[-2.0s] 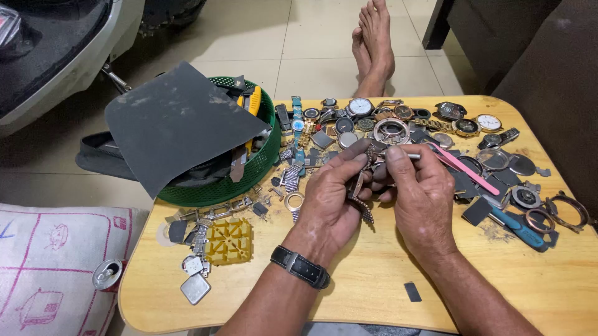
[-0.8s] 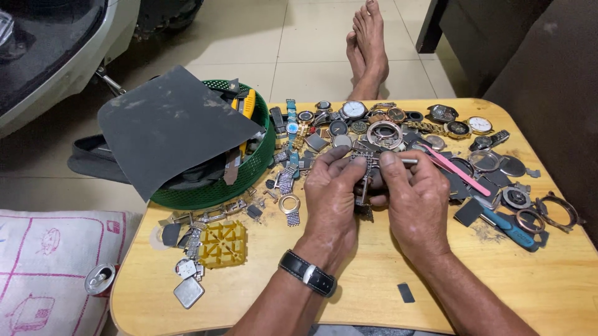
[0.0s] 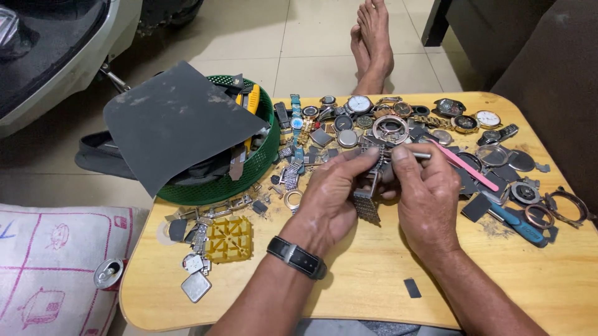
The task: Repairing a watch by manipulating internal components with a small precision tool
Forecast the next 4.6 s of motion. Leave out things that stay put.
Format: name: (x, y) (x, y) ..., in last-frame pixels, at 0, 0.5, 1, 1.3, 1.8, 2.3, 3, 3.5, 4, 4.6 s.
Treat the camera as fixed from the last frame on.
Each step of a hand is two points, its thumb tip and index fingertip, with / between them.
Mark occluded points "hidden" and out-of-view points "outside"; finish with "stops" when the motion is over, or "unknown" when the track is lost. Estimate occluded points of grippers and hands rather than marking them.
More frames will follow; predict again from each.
metal link-band wristwatch: (372, 185) (372, 186) (368, 188) (374, 174) (362, 166) hidden hidden hidden hidden hidden
steel pin punch: (415, 155) (411, 157) (407, 153) (402, 153) (391, 157) (373, 152) (348, 146) (355, 152) hidden hidden
yellow plastic band holder block: (229, 239) (229, 239) (229, 239) (229, 239) (229, 239) (229, 239) (229, 239) (229, 239) (229, 239) (313, 162)
left hand: (378, 149)/(368, 148) (378, 148)/(369, 155) (378, 153)/(371, 152) (365, 159)/(358, 150) (363, 175)/(359, 163) (356, 173)/(367, 179) (349, 163)/(351, 157) (355, 164)/(359, 160) (335, 171)/(324, 159) (350, 165)/(347, 150)
right hand: (401, 148)/(396, 153) (396, 149)/(391, 161) (399, 153)/(390, 157) (391, 154)/(383, 158) (380, 157)/(374, 164) (362, 152)/(372, 171) (386, 174)/(385, 172) (394, 168)/(401, 156) (277, 218)/(285, 203) (309, 184)/(319, 148)

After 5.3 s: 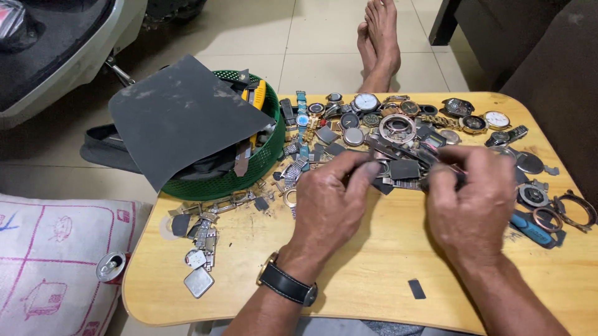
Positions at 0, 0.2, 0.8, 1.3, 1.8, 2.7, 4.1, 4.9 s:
steel pin punch: (372, 155) (367, 154) (365, 156) (366, 136) stops
yellow plastic band holder block: (350, 194) (359, 206) (359, 206) (367, 173) stops
pink tweezers: (473, 166) (473, 166) (473, 166) (473, 166) (473, 166) (473, 166) (459, 140) hidden
blue-handled tool: (529, 228) (529, 228) (529, 228) (529, 228) (529, 228) (529, 228) (531, 245) (524, 220)
left hand: (371, 168)/(374, 164) (369, 170)/(374, 167) (362, 175)/(366, 175) (363, 156)/(366, 154) stops
right hand: (443, 165)/(440, 155) (481, 164)/(483, 151) (403, 187)/(412, 165) (369, 184)/(376, 157) (463, 163)/(468, 154) (459, 167)/(458, 155) (431, 166)/(435, 165) (462, 132)/(463, 119)

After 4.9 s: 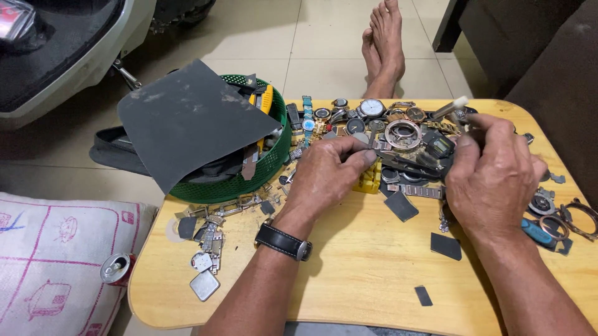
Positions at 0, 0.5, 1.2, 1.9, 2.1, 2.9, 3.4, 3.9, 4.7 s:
steel pin punch: (372, 141) (380, 148) (383, 151) (384, 153) (381, 154) (383, 155) (383, 155) (382, 154) (375, 155)
small watchmaker's hammer: (458, 121) (425, 134) (431, 131) (417, 142) (412, 146) (420, 143) (440, 135) (421, 143) (432, 143)
left hand: (370, 158)/(369, 160) (372, 163)/(375, 161) (371, 166)/(377, 160) (371, 167)/(376, 165) (371, 168)/(375, 165) (373, 168)/(375, 163) (370, 169)/(374, 162) stops
right hand: (467, 139)/(467, 125) (435, 144)/(439, 136) (432, 146)/(430, 139) (432, 151)/(431, 152) (429, 154)/(424, 156) (444, 149)/(439, 153) (436, 151)/(435, 153) (424, 155)/(421, 158) (433, 159)/(435, 154)

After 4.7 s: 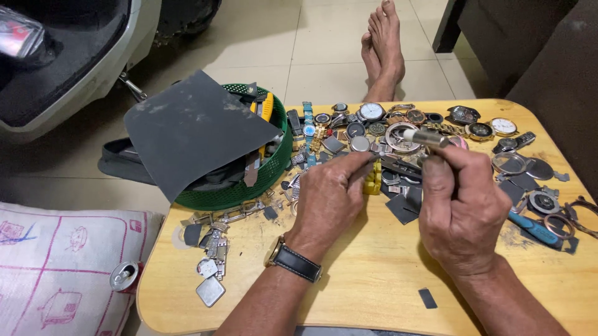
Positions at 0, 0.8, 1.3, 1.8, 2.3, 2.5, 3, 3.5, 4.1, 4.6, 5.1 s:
small watchmaker's hammer: (431, 144) (431, 137) (424, 141) (425, 138) (426, 136) (422, 146) (435, 142) (394, 161) (436, 139) (430, 136) (420, 147)
left hand: (366, 171)/(375, 157) (366, 170)/(373, 159) (366, 170)/(373, 158) (367, 170)/(375, 158) (366, 169)/(374, 157) (366, 168)/(371, 156) (368, 169)/(372, 169) stops
right hand: (432, 159)/(435, 154) (432, 154)/(432, 155) (418, 163)/(413, 161) (425, 158)/(420, 155) (426, 162)/(425, 147) (438, 168)/(431, 163) (437, 174)/(434, 175) (424, 179)/(418, 184) (440, 167)/(442, 167) (439, 166)/(436, 169) (424, 176)/(420, 178)

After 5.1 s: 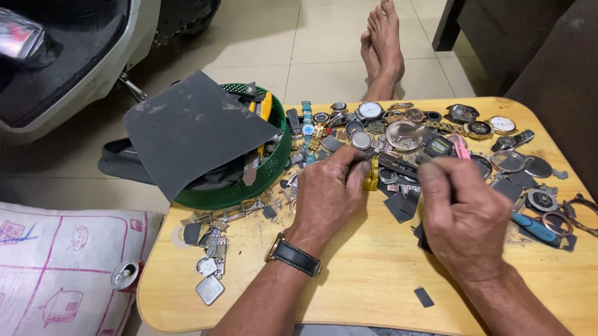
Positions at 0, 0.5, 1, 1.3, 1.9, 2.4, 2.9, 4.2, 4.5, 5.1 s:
metal link-band wristwatch: hidden hidden (347, 149) (347, 180) (340, 182) (348, 170) hidden (353, 177) (369, 179) (366, 184)
steel pin punch: (368, 155) (366, 154) (343, 136) (329, 141) (316, 142) (322, 141) (367, 153) hidden hidden hidden
yellow plastic band holder block: (369, 175) (369, 175) (369, 175) (369, 175) (369, 175) (361, 173) hidden (352, 160) stops
small watchmaker's hammer: (414, 145) (390, 152) (411, 160) (404, 156) stops
left hand: (361, 167)/(364, 164) (360, 165)/(363, 161) (350, 151)/(354, 144) (349, 151)/(350, 152) (337, 149)/(343, 152) (339, 149)/(346, 153) (359, 174)/(364, 178) (340, 146)/(352, 153) (358, 156)/(369, 159) (357, 159)/(367, 142)
right hand: (419, 174)/(416, 176) (420, 172)/(417, 175) (423, 171)/(430, 166) (368, 162)/(363, 163) (378, 184)/(369, 188) (368, 201)/(364, 194) (363, 166)/(365, 156) (398, 178)/(398, 172) (385, 168)/(383, 170) (384, 174)/(380, 179)

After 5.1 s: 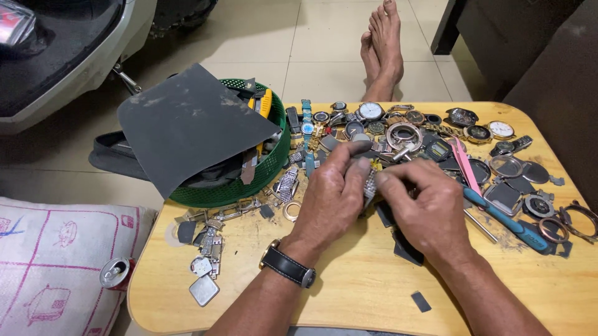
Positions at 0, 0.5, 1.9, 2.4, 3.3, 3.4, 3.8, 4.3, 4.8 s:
metal link-band wristwatch: (369, 187) (358, 182) (392, 182) (392, 185) (386, 183) stops
steel pin punch: hidden hidden (427, 156) (421, 164) (415, 166) stops
left hand: (361, 162)/(371, 144) (353, 161)/(355, 161) (378, 180)/(381, 180) (380, 185)/(379, 186) stops
right hand: (387, 177)/(383, 181) (417, 172)/(422, 169) (426, 170)/(436, 141) (414, 170)/(426, 149) (406, 174)/(418, 154) (406, 174)/(418, 154) (406, 175)/(416, 155) (404, 176)/(416, 156) (401, 176)/(411, 156)

